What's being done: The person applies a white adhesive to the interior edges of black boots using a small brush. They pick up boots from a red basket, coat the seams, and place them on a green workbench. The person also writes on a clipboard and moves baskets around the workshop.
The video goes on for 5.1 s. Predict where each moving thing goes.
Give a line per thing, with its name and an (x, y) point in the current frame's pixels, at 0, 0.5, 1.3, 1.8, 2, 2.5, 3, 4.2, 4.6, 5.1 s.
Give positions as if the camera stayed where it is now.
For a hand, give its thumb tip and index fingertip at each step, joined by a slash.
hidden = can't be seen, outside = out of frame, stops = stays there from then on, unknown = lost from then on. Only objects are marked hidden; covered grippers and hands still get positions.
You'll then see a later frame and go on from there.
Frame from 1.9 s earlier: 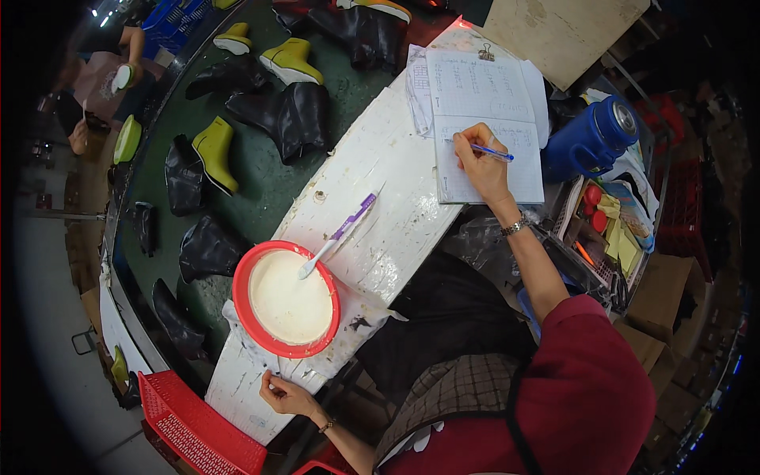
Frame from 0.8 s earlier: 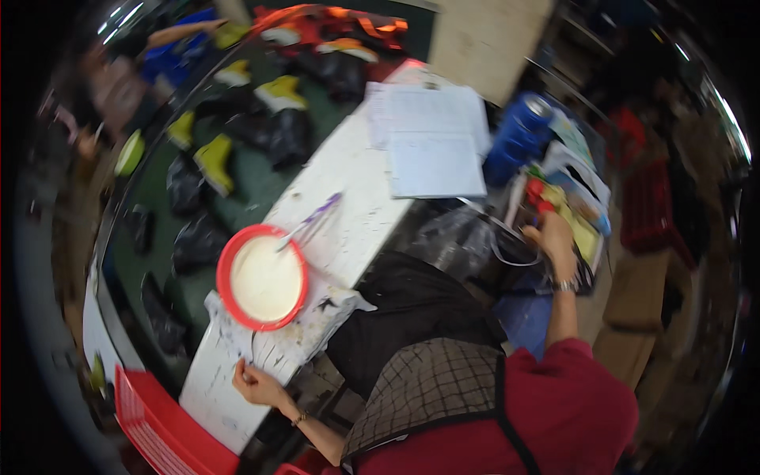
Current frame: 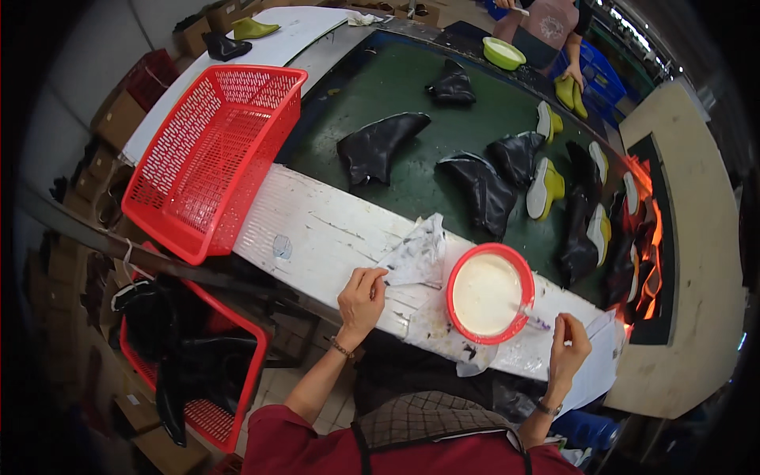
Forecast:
red plastic basket: (194, 360) (194, 360) (208, 338) (132, 334) (95, 322) (130, 257) (95, 395) (180, 465) (228, 451) (247, 418)
red plastic basket: hidden hidden hidden hidden hidden hidden hidden outside outside (260, 438)
pile of black boots: (184, 350) (184, 350) (221, 334) (157, 328) (123, 267) (159, 268) stops
left hand: (378, 279)/(383, 273) (386, 280)/(388, 277) (228, 424)/(227, 423) (127, 400)/(117, 385) (48, 323)/(50, 311) (130, 398)/(128, 387) (79, 414)/(78, 411) outside outside (338, 440)/(339, 433)
right hand: (561, 320)/(563, 317) (548, 258)/(543, 252) (285, 358)/(273, 357) (181, 355)/(174, 350) (125, 324)/(126, 318) (138, 251)/(142, 259) (81, 372)/(81, 354) (156, 458)/(151, 448) (209, 468)/(208, 463) (230, 445)/(226, 440)

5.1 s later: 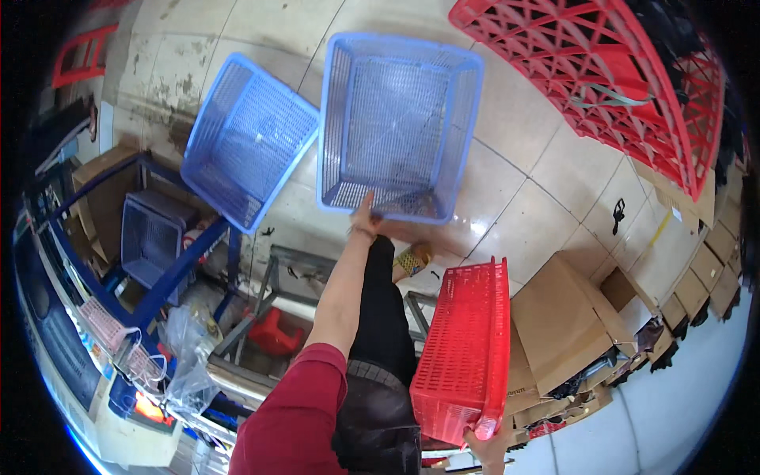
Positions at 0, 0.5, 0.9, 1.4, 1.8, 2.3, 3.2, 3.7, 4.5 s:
red plastic basket: (475, 350) (493, 352) (488, 355) (504, 356) (527, 340) (580, 398) hidden hidden (660, 414)
red plastic basket: (458, 354) (475, 356) (473, 358) (487, 359) hidden hidden hidden hidden (664, 408)
blue plastic basket: (398, 128) (269, 182) (246, 144) (274, 132) (272, 206) (301, 220) hidden hidden hidden
blue plastic basket: (249, 140) (249, 140) (249, 140) (274, 141) (286, 205) (290, 205) hidden hidden hidden
left hand: (379, 197)/(377, 200) (215, 261)/(217, 254) (262, 209)/(236, 172) (314, 174)/(313, 159) (267, 234)/(262, 205) (275, 275)/(266, 221) (725, 217)/(724, 195) (722, 260)/(722, 245) (693, 327)/(694, 322)
right hand: (468, 428)/(484, 412) (480, 419)/(496, 403) (478, 416)/(502, 396) (485, 424)/(508, 408) (494, 381)/(517, 362) (572, 417)/(582, 401) unknown

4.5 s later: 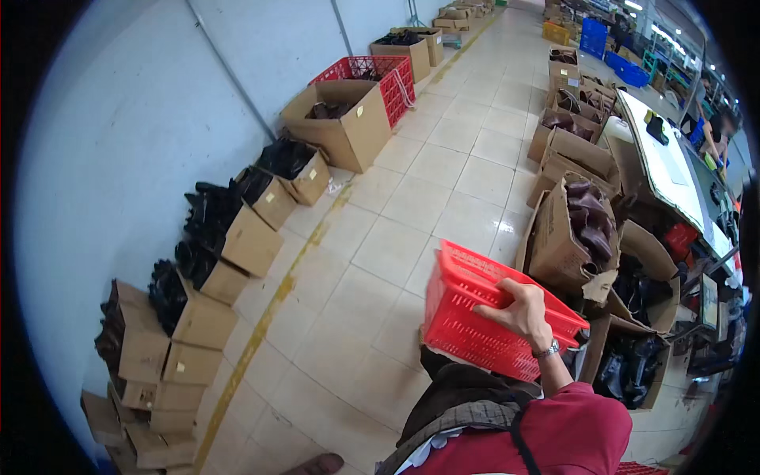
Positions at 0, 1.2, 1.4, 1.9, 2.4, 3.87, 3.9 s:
red plastic basket: (501, 309) (507, 75) (503, 57) (492, 38) (493, 31) (469, 9) (468, 11)
red plastic basket: (489, 327) (500, 77) (495, 59) (486, 40) (489, 32) (459, 34) (457, 35)
blue plastic basket: hidden (402, 94) (413, 67) (433, 41) (470, 39) (458, 13) (458, 13)
blue plastic basket: hidden (402, 104) (412, 76) (434, 46) (470, 40) (458, 13) (458, 13)
left hand: (355, 416)/(338, 411) (385, 120)/(383, 118) (394, 92)/(391, 90) (429, 56)/(430, 55) (469, 45)/(473, 45) (454, 34)/(453, 36) (455, 34)/(454, 36)
right hand: (481, 309)/(498, 289) (504, 69)/(515, 71) (495, 55)/(505, 54) (499, 34)/(505, 34) (495, 29)/(499, 29) (471, 2)/(477, 4) (471, 3)/(477, 5)

